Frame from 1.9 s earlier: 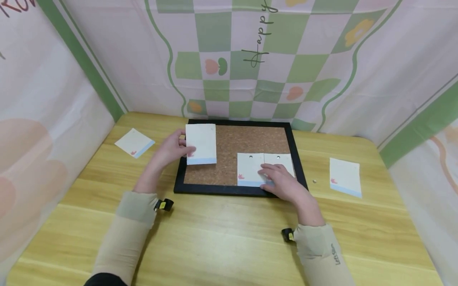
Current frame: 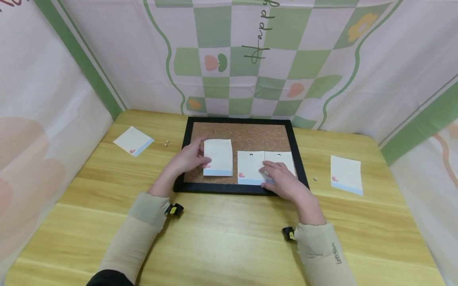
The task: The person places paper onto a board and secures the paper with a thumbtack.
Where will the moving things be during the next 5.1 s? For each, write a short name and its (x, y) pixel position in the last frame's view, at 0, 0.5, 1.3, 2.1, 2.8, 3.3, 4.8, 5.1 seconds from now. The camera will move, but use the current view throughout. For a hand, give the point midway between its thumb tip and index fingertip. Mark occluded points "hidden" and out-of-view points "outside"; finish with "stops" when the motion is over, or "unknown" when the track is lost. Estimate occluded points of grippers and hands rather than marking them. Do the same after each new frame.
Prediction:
white note paper with blue stripe: (218, 157) (221, 162) (220, 163) stops
left hand: (219, 147) (222, 151) (221, 153) (223, 160) (223, 161) (223, 161) (186, 145) (176, 145)
right hand: (270, 179) (270, 178) (269, 177) (242, 181) (237, 184) (238, 183) unknown

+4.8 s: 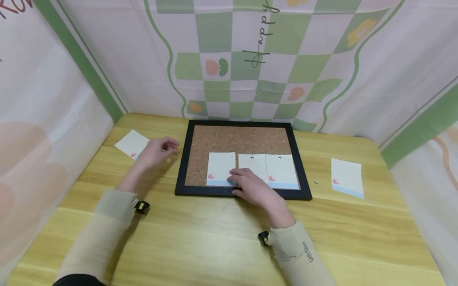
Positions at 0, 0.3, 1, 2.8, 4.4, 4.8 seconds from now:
left hand: (187, 148) (177, 148) (178, 147) (176, 149) (178, 150) (182, 146)

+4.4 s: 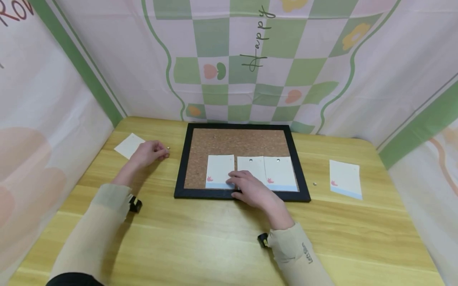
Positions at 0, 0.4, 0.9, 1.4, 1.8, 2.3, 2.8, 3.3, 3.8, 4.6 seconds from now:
small metal thumbtack: (167, 155) hidden hidden hidden hidden (211, 156) (215, 158) (220, 158) stops
left hand: (177, 152) (181, 149) (189, 149) (199, 151) (209, 153) (221, 155) (227, 155) (232, 156) stops

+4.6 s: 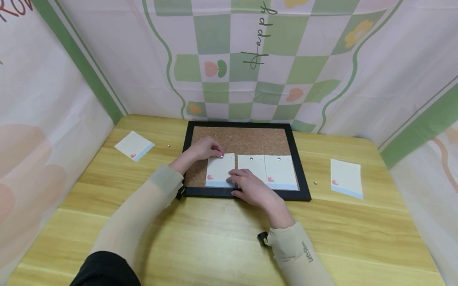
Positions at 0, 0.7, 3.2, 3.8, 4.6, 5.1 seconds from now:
left hand: (232, 155) (232, 154) (232, 154) (232, 154) (231, 151) (219, 148)

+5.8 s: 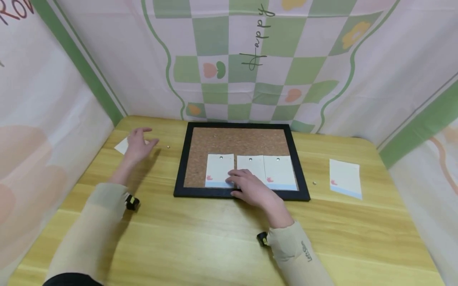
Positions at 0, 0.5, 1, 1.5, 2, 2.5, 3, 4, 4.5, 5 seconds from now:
white note paper with blue stripe: (125, 146) (134, 147) (133, 147) (135, 147) (135, 145) (135, 146) (134, 142) (152, 128) (180, 130) (197, 137)
left hand: (164, 134) (142, 142) (139, 147) (142, 147) (137, 143) (133, 141) (136, 139) (158, 128) (184, 131) (200, 135)

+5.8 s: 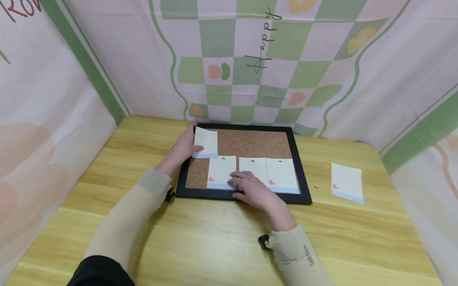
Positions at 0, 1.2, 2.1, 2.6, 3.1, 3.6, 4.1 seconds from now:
left hand: (210, 136) (214, 142) (214, 141) (213, 141) (210, 138) (186, 132) (180, 142)
right hand: (240, 189) (240, 189) (230, 163) (225, 159) stops

